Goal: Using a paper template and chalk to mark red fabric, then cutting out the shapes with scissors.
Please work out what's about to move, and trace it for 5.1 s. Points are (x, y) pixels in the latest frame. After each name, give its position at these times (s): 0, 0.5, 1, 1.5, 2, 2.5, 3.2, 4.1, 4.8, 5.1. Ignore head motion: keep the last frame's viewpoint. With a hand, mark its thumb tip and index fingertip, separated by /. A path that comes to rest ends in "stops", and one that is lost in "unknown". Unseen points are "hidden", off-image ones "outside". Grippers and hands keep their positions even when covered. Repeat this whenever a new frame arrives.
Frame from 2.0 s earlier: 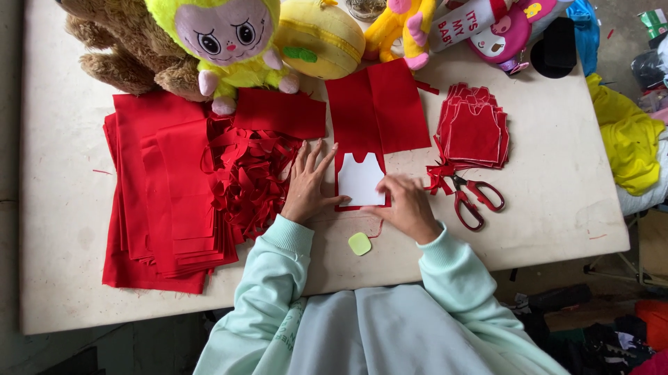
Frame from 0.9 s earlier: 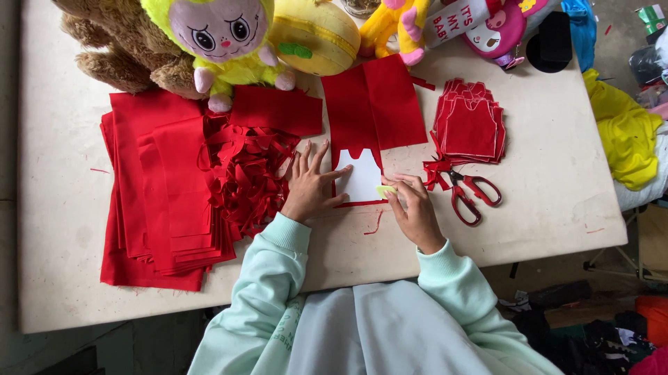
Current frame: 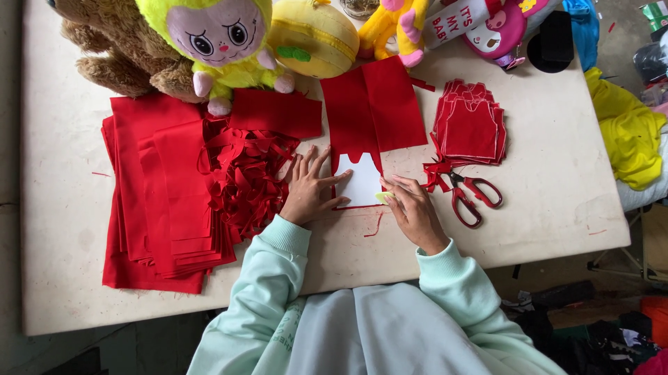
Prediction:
yellow-green tailor's chalk: (385, 197) (385, 196) (392, 196) (391, 196) (390, 197) (389, 194) (387, 186) (386, 170) stops
left hand: (350, 200)/(350, 174) (350, 200)/(350, 174) (349, 200)/(349, 173) (349, 198)/(355, 180) (347, 202)/(358, 183) (355, 199)/(367, 193) (364, 197)/(371, 188) (363, 198)/(370, 188) (364, 199)/(372, 184) (364, 197)/(373, 182)
right hand: (388, 198)/(388, 198) (387, 196)/(388, 197) (394, 196)/(397, 176) (394, 195)/(396, 180) (392, 197)/(395, 182) (389, 200)/(390, 183) (386, 190)/(386, 174) (384, 174)/(384, 158) (395, 178)/(395, 169) (392, 175)/(395, 173)

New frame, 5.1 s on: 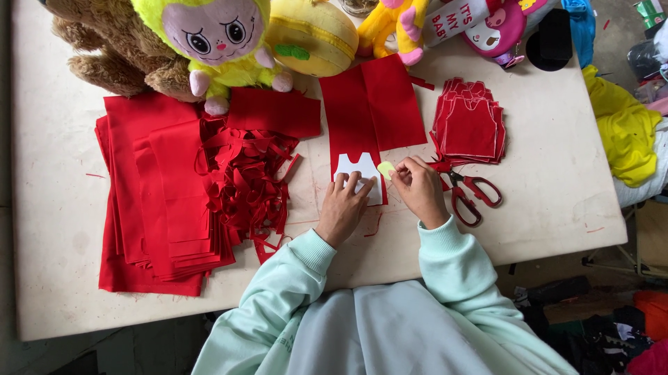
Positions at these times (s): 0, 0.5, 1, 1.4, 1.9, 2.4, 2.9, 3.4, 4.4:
yellow-green tailor's chalk: (386, 170) (390, 171) (385, 170) (381, 165) (377, 157) (374, 148) (369, 143) stops
right hand: (392, 175)/(395, 173) (395, 173)/(395, 171) (392, 173)/(390, 174) (385, 170)/(386, 169) (379, 160)/(380, 160) (375, 152)/(377, 152) (376, 146)/(375, 143) stops

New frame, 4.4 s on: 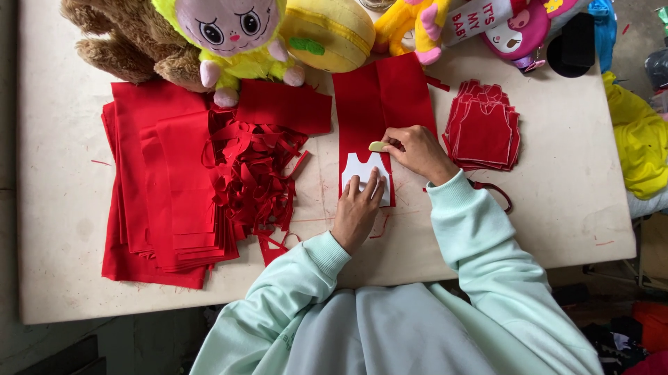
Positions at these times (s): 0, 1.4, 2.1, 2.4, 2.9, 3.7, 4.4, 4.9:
yellow-green tailor's chalk: (379, 147) (376, 147) (371, 158) (368, 159) (366, 157) (364, 156) (359, 143) (353, 148)
left hand: (367, 209)/(382, 182) (372, 211)/(382, 181) (374, 215)/(383, 181) (373, 217)/(384, 181) (372, 210)/(386, 181) (380, 213)/(383, 184) (371, 211)/(384, 182) (373, 213)/(381, 183)
right hand: (384, 150)/(385, 146) (382, 142)/(382, 145) (375, 149)/(380, 157) (374, 156)/(378, 159) (370, 157)/(371, 158) (363, 157)/(367, 157) (358, 145)/(360, 145) (356, 151)/(360, 150)

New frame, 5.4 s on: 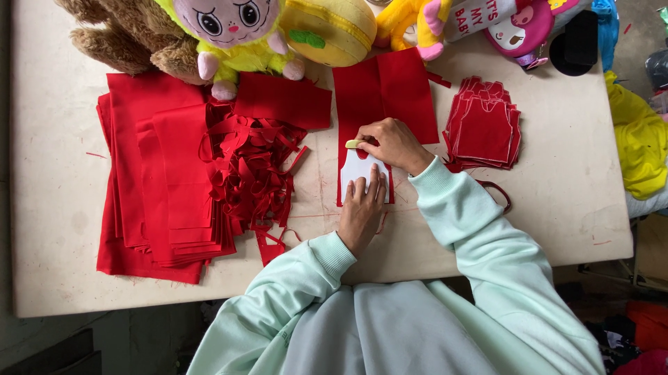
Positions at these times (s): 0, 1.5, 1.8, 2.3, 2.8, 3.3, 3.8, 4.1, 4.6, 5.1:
yellow-green tailor's chalk: (354, 144) (350, 143) (350, 144) (348, 146) (346, 158) (337, 167) (343, 167) (343, 177) (340, 201) (333, 176)
white paper vest template: (364, 176) (363, 175) (363, 176) (364, 176) (364, 176) (363, 177) (363, 177) (363, 181) (365, 162) (362, 176)
left hand: (370, 210)/(383, 177) (371, 210)/(383, 178) (375, 210)/(382, 177) (376, 209)/(383, 177) (379, 211)/(381, 182) (388, 203)/(383, 183) (387, 202)/(371, 181) (395, 206)/(385, 183) (400, 204)/(381, 199) (393, 204)/(382, 183)
right hand: (358, 145)/(363, 146) (356, 143)/(357, 144) (355, 142)/(356, 143) (354, 137)/(356, 143) (352, 151)/(350, 155) (345, 166)/(343, 164) (348, 162)/(345, 164) (346, 172)/(346, 174) (345, 194)/(345, 199) (337, 178)/(340, 176)

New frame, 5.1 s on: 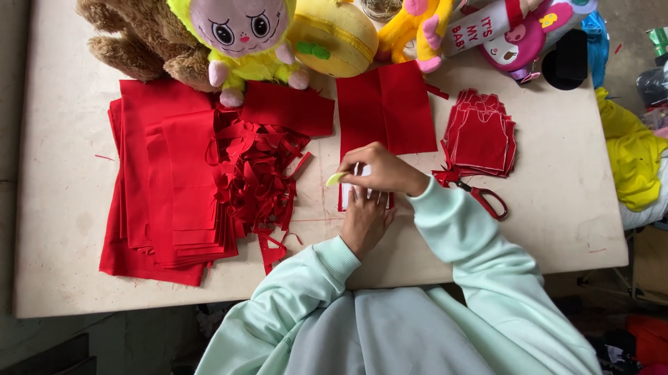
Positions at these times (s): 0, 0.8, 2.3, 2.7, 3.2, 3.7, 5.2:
yellow-green tailor's chalk: (336, 178) (394, 212) (398, 200) (407, 210) (395, 208) (387, 208) (419, 181)
left hand: (393, 208)/(383, 188) (357, 190)/(368, 185) (357, 192)/(369, 184) (357, 192)/(369, 184) (357, 191)/(369, 183) (356, 190)/(368, 184) (346, 185)/(361, 174)
right hand: (340, 180)/(343, 178) (397, 215)/(396, 211) (396, 205)/(400, 193) (407, 217)/(409, 200) (394, 213)/(394, 208) (389, 211)/(388, 209) (421, 185)/(423, 171)

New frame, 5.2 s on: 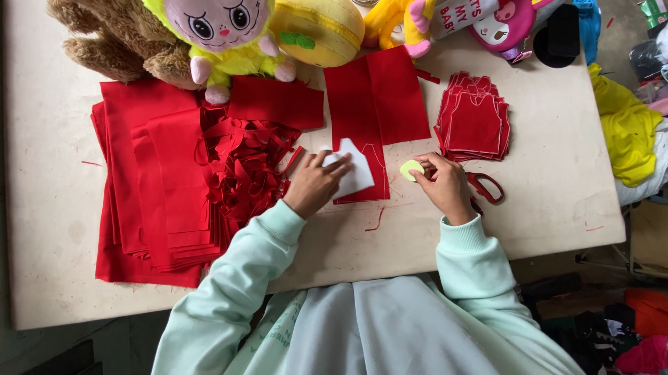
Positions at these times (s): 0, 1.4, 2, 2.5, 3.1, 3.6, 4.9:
white paper vest template: (351, 170) (297, 155) stops
red-handled scissors: (478, 184) (458, 182) (495, 181) (421, 189) (411, 179) (418, 168) (424, 145)
L-shaped red fabric piece: (368, 111) (368, 111) (368, 111) (368, 111) (371, 118) (370, 128) (369, 129)
left hand: (338, 178)/(353, 166) (385, 217)/(381, 201) (379, 208)/(377, 195) (384, 204)/(369, 192) (380, 209)/(377, 196) (379, 214)/(374, 199) (377, 218)/(373, 203)
right hand: (414, 174)/(415, 160) (458, 196)/(471, 180) (474, 195)/(499, 183) (415, 174)/(418, 199) (403, 161)/(405, 189) (407, 167)/(417, 181) (415, 158)/(429, 165)

